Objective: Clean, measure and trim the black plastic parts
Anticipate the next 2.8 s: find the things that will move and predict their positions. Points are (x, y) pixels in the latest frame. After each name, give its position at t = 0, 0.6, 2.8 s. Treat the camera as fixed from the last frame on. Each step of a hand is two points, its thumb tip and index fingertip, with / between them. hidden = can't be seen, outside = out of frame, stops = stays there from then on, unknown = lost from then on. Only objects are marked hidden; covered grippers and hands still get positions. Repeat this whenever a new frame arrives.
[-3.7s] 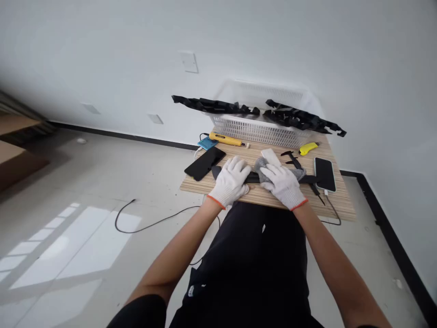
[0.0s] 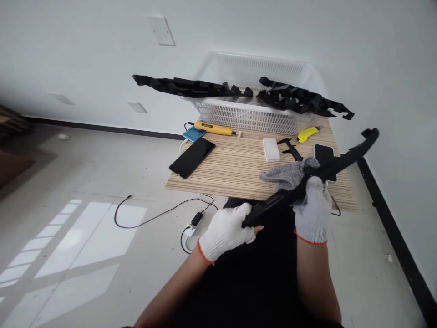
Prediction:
long black plastic part: (300, 190) (244, 181) (180, 200)
gray cleaning cloth: (290, 174) (235, 201) (218, 182)
left hand: (257, 227)/(247, 222) (249, 139)/(249, 158) unknown
right hand: (302, 184)/(303, 169) (251, 174)/(245, 173) (232, 200)/(233, 179)

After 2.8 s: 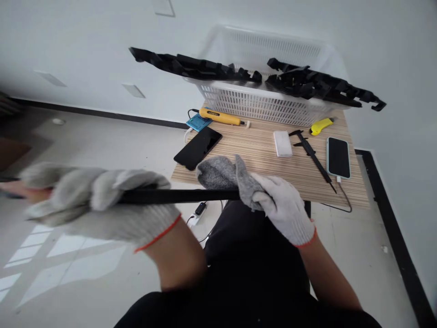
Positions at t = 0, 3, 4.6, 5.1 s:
long black plastic part: (191, 196) (223, 183) stops
gray cleaning cloth: (231, 178) (292, 190) (295, 188) (298, 193)
right hand: (247, 198)/(245, 174) (313, 198)/(308, 179) (310, 197)/(310, 182) (316, 199)/(319, 181)

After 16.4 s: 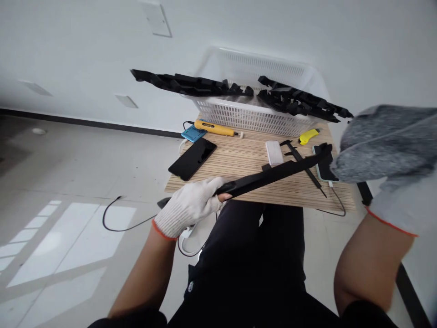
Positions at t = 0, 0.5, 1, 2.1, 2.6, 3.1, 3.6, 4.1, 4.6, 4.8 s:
long black plastic part: (256, 181) (264, 209) (143, 112) (267, 166) (242, 144) (238, 152) (244, 156) stops
gray cleaning cloth: hidden (303, 184) hidden (271, 156) stops
black caliper: (305, 165) (305, 165) (305, 165) (294, 162) (279, 179) (290, 155) (274, 157) (272, 158) stops
left hand: (225, 192)/(217, 193) (248, 222)/(238, 218) (216, 222)/(207, 215) (274, 214)/(279, 193) (249, 184)/(251, 176) (245, 177)/(250, 176) (250, 176)/(252, 184) (247, 175)/(254, 178) (248, 176)/(251, 181) (248, 176)/(251, 182)

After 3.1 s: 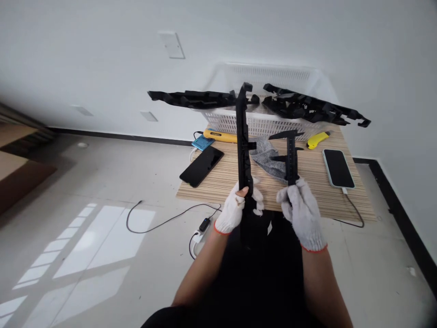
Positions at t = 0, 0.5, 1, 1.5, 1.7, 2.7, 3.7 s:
black caliper: (292, 162) (275, 165) (272, 165) (270, 164) (270, 164) (269, 164) (276, 183)
right hand: (290, 184)/(285, 185) (271, 182)/(276, 179) (270, 183)/(271, 175) (268, 181)/(270, 175) (268, 182)/(269, 174) (269, 181)/(272, 172) (276, 207)/(281, 194)

